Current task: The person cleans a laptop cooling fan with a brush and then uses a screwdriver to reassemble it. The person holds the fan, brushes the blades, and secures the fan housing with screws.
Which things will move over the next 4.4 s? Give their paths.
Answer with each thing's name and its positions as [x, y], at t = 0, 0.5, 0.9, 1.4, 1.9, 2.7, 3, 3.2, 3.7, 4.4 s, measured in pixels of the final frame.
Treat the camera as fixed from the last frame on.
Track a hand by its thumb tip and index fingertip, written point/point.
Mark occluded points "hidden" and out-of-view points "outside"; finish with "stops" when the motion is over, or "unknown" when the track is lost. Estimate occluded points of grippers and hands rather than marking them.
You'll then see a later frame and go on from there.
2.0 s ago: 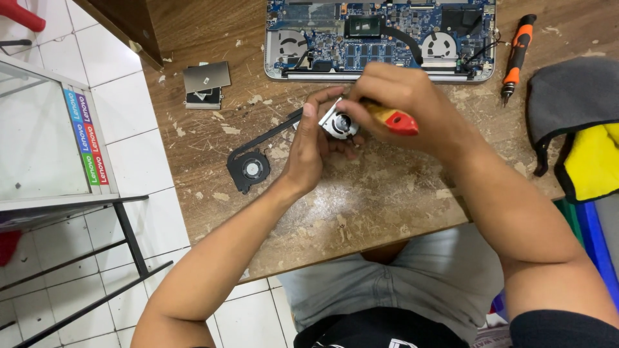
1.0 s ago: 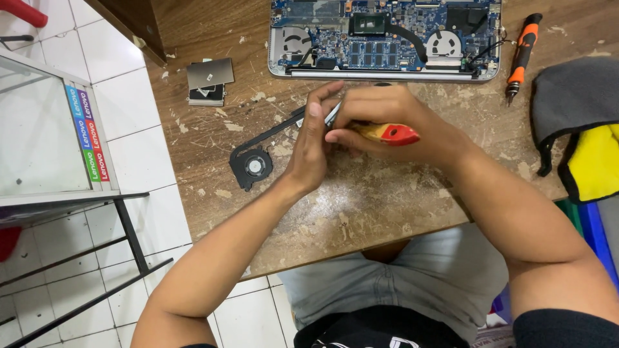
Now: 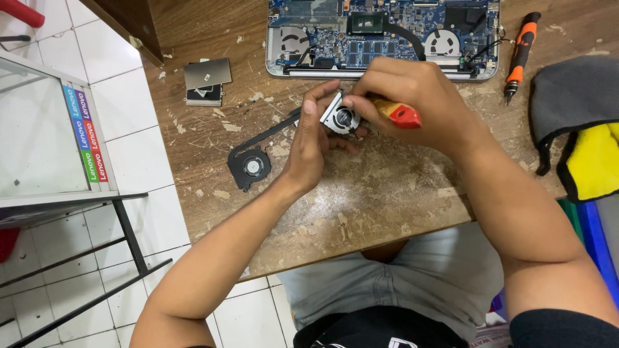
wooden brush with red-tipped handle: [392, 110] [398, 121] [396, 105] [388, 130] [394, 115] [388, 128] stops
right hand: [344, 103]/[358, 103] [338, 129]/[349, 127] [349, 96]/[360, 97] [338, 142]/[346, 142] [345, 103]/[355, 105] [340, 117]/[352, 119] stops

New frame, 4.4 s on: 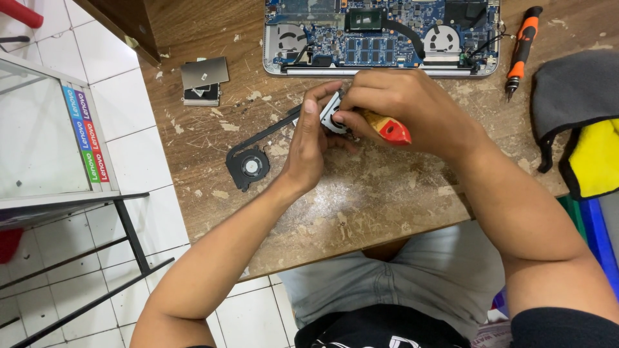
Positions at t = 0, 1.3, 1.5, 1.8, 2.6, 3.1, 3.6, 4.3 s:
wooden brush with red-tipped handle: [384, 126] [384, 126] [384, 127] [384, 129] [376, 135] [387, 127] [391, 122] [399, 102]
right hand: [337, 117]/[348, 117] [337, 116]/[349, 116] [337, 117]/[349, 117] [335, 131]/[349, 131] [324, 139]/[331, 141] [334, 138]/[341, 138] [337, 133]/[345, 133] [350, 94]/[365, 98]

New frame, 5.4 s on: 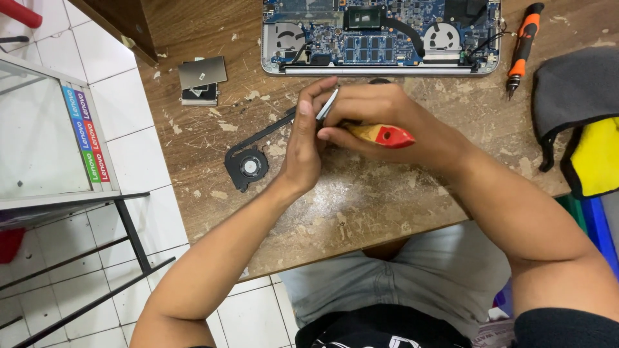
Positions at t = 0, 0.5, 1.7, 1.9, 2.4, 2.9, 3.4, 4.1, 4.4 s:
wooden brush with red-tipped handle: [376, 134] [379, 128] [385, 117] [379, 122] [386, 113] [391, 110] [384, 122] [394, 108] [390, 122]
right hand: [321, 138]/[324, 137] [325, 125]/[330, 127] [334, 116]/[341, 115] [331, 124]/[342, 124] [340, 108]/[346, 104] [341, 105]/[350, 103] [334, 125]/[343, 124] [343, 104]/[353, 102] [332, 129]/[339, 126]

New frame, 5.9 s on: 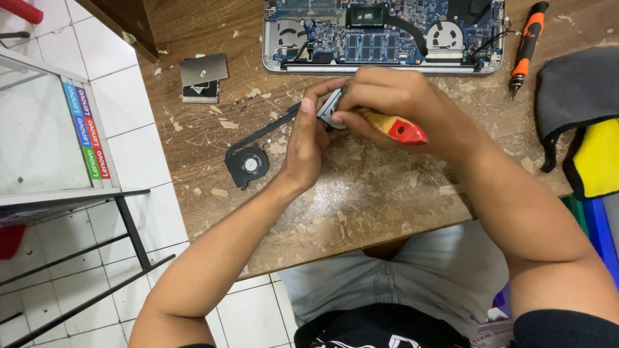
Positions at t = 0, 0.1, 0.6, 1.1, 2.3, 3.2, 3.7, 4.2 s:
wooden brush with red-tipped handle: [392, 127] [385, 134] [376, 139] [376, 139] [381, 132] [373, 138] [374, 130] [377, 124]
right hand: [337, 118]/[346, 120] [330, 138]/[340, 138] [325, 144]/[335, 142] [324, 144]/[332, 141] [330, 127]/[339, 126] [323, 143]/[330, 141] [324, 126]/[331, 126] [322, 122]/[328, 126]

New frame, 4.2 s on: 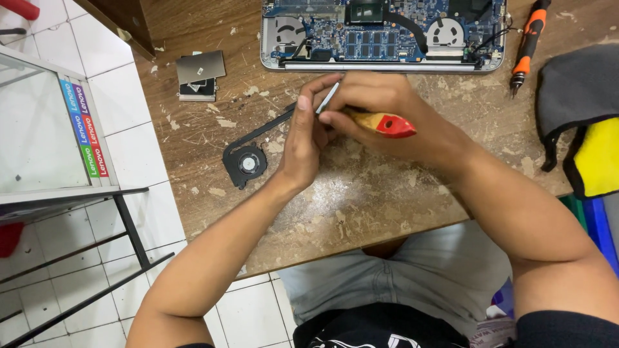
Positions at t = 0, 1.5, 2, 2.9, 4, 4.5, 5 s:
wooden brush with red-tipped handle: [378, 122] [388, 113] [392, 118] [389, 118] [393, 111] [387, 113] [381, 127]
left hand: [304, 100]/[338, 78] [307, 102]/[327, 70] stops
right hand: [322, 119]/[329, 123] [329, 119]/[336, 119] [331, 127]/[334, 126] [337, 113]/[346, 112] [339, 104]/[345, 104] [337, 104]/[341, 104] [328, 133]/[335, 133]

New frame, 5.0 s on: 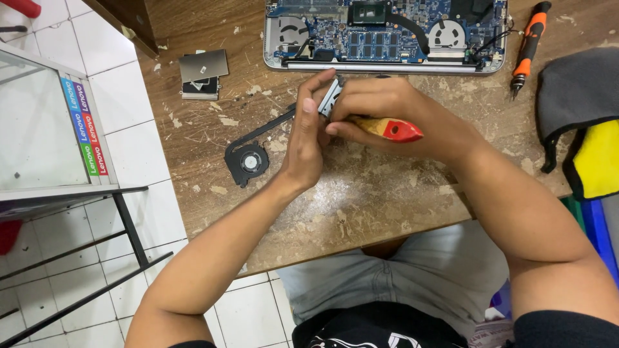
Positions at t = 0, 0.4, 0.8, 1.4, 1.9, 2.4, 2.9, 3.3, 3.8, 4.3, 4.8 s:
wooden brush with red-tipped handle: [384, 128] [385, 125] [385, 124] [388, 122] [390, 117] [386, 120] [389, 117] [392, 112] [383, 124] [383, 123] [391, 114]
right hand: [331, 133]/[338, 133] [333, 126]/[338, 126] [333, 133]/[338, 131] [330, 128]/[335, 127] [333, 120]/[341, 120] [333, 127]/[336, 125] [334, 125]/[339, 125] [338, 108]/[343, 109] [333, 129]/[338, 129] [331, 128]/[337, 128] [340, 109]/[345, 107]

